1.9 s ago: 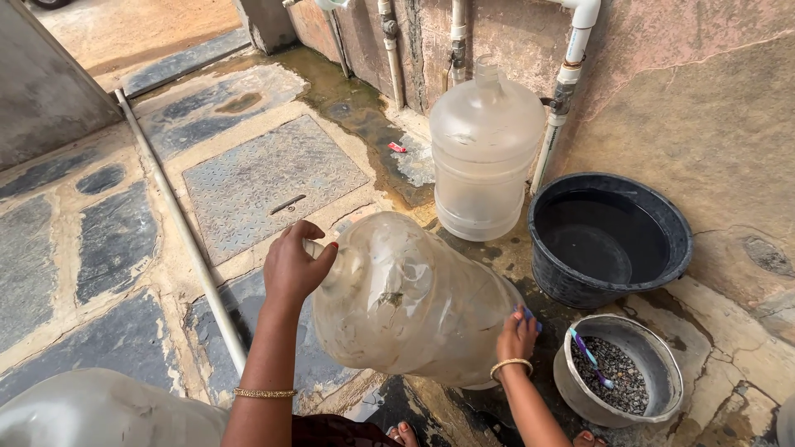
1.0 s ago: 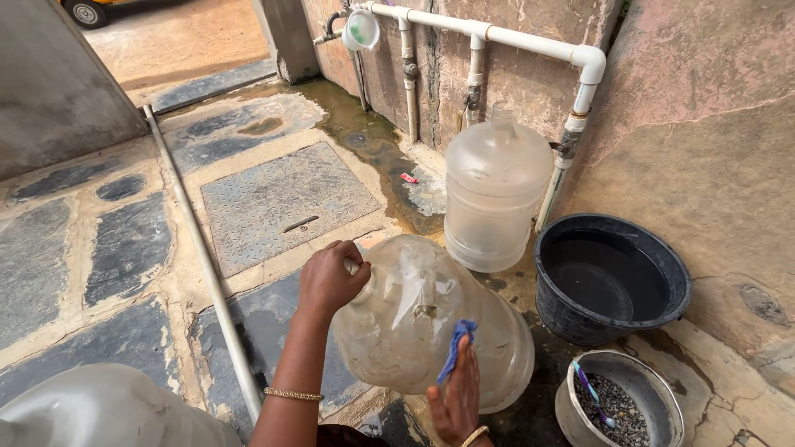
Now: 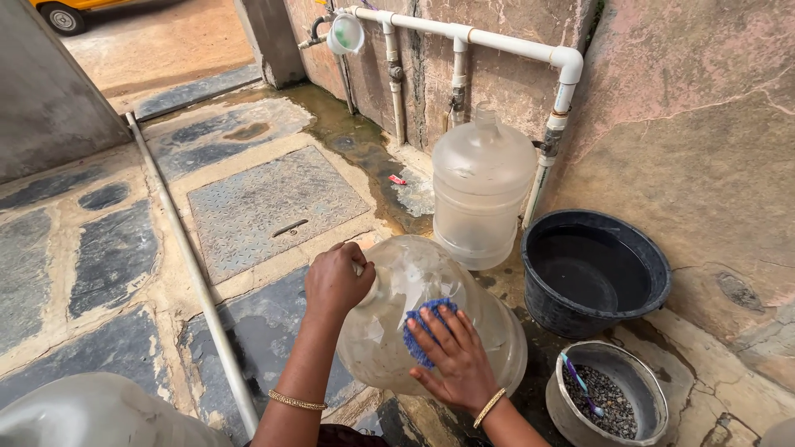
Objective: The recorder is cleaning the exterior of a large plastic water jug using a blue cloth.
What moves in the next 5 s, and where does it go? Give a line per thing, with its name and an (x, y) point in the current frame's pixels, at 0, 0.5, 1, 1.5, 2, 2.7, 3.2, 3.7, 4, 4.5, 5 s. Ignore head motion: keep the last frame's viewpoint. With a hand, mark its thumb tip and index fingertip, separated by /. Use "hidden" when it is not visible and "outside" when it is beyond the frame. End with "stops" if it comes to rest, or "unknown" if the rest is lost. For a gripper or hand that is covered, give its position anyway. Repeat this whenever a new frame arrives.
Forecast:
large clear plastic water jug: (426, 323) (428, 324) (426, 322) (424, 320) (424, 315) (421, 315) (418, 317) (419, 319) (410, 310) (409, 325) (410, 314)
blue cloth: (429, 329) (374, 340) (371, 372) (357, 364) (422, 381) (440, 340) (475, 310) (489, 306) (492, 373) (510, 381) (429, 329)
left hand: (369, 268)/(360, 268) (377, 266)/(369, 267) (380, 263)/(373, 262) (375, 260)/(369, 259) (366, 260)/(359, 261) (360, 266)/(352, 266) (352, 267)/(342, 266) (342, 270)/(333, 269) (327, 272)/(320, 270) (324, 272)/(313, 273) (330, 267)/(310, 264)
right hand: (414, 361)/(418, 313) (364, 392)/(363, 341) (382, 412)/(366, 379) (369, 405)/(359, 375) (424, 401)/(409, 385) (419, 389)/(439, 342) (469, 340)/(482, 309) (487, 323)/(494, 303) (465, 386)/(499, 361) (522, 355)/(509, 365) (422, 363)/(436, 323)

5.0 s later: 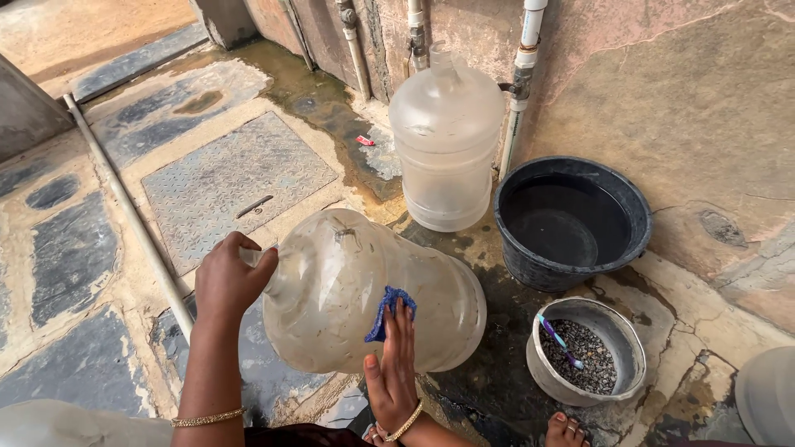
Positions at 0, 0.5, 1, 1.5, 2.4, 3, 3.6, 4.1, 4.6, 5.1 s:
large clear plastic water jug: (370, 296) (370, 296) (373, 294) (367, 295) (379, 316) (386, 331) (378, 331) (369, 324) stops
blue cloth: (389, 312) (424, 306) (431, 303) (461, 361) (487, 327) (503, 304) (468, 272) (408, 290) (413, 262) (420, 312)
left hand: (275, 255)/(254, 253) (279, 255)/(263, 250) (285, 250)/(269, 245) (277, 250)/(264, 247) (263, 257)/(253, 260) (260, 303)/(239, 310) (275, 317)/(248, 341) (389, 294)/(377, 274) (385, 293)/(380, 268) (381, 293)/(381, 271)
right hand: (380, 349)/(398, 303) (410, 345)/(437, 305) (417, 341)/(441, 305) (439, 363)/(469, 348) (498, 313)/(494, 321) (478, 297)/(501, 300) (465, 274)/(470, 270) (405, 313)/(406, 284) (395, 275)/(413, 256) (402, 339)/(409, 305)

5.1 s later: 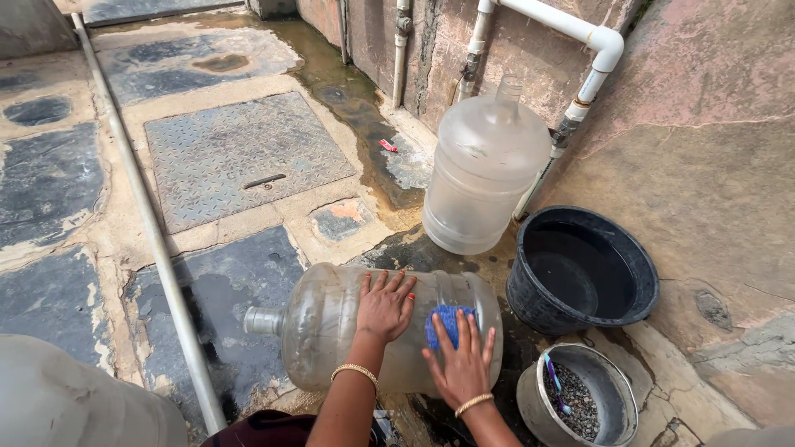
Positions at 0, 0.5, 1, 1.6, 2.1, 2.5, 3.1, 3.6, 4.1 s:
large clear plastic water jug: (389, 330) (394, 336) (392, 337) (376, 339) (379, 326) (381, 326) (378, 308) (383, 317) (391, 335)
blue cloth: (448, 325) (421, 379) (488, 371) (482, 331) (475, 351) (462, 272) (473, 280) (477, 305) (477, 328)
left hand: (411, 298)/(411, 275) (420, 299)/(416, 281) (426, 316)/(417, 284) (444, 331)/(427, 292) (448, 319)/(433, 281) (445, 303)/(433, 273) (445, 276)/(433, 254) (445, 305)/(438, 262) (453, 329)/(451, 294)
right hand: (426, 349)/(437, 316) (406, 415)/(419, 371) (465, 397)/(485, 357) (460, 339)/(487, 328) (445, 385)/(476, 344) (457, 276)/(461, 267) (453, 307)/(474, 275) (455, 336)/(477, 298) (465, 360)/(480, 318)

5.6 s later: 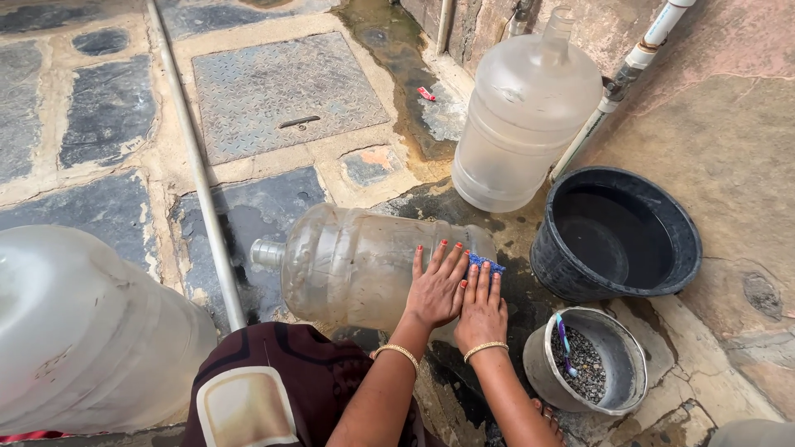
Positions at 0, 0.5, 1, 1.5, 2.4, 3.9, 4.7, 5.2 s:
large clear plastic water jug: (385, 269) (381, 268) (385, 268) (391, 254) (392, 245) (402, 275) stops
blue cloth: (484, 264) (462, 237) (471, 255) (480, 309) (497, 273) (447, 262) (484, 233) (502, 274)
left hand: (461, 283)/(462, 253) (457, 285)/(459, 252) (456, 295)/(461, 265) (459, 256)/(465, 231) (310, 207)/(288, 224) (422, 306)/(413, 223) stops
right hand: (465, 312)/(476, 268) (465, 248)/(467, 227) (471, 274)/(466, 252) (459, 334)/(479, 304) (462, 276)/(483, 276) (433, 287)/(448, 254) (453, 250)/(487, 226) (472, 296)/(511, 269)

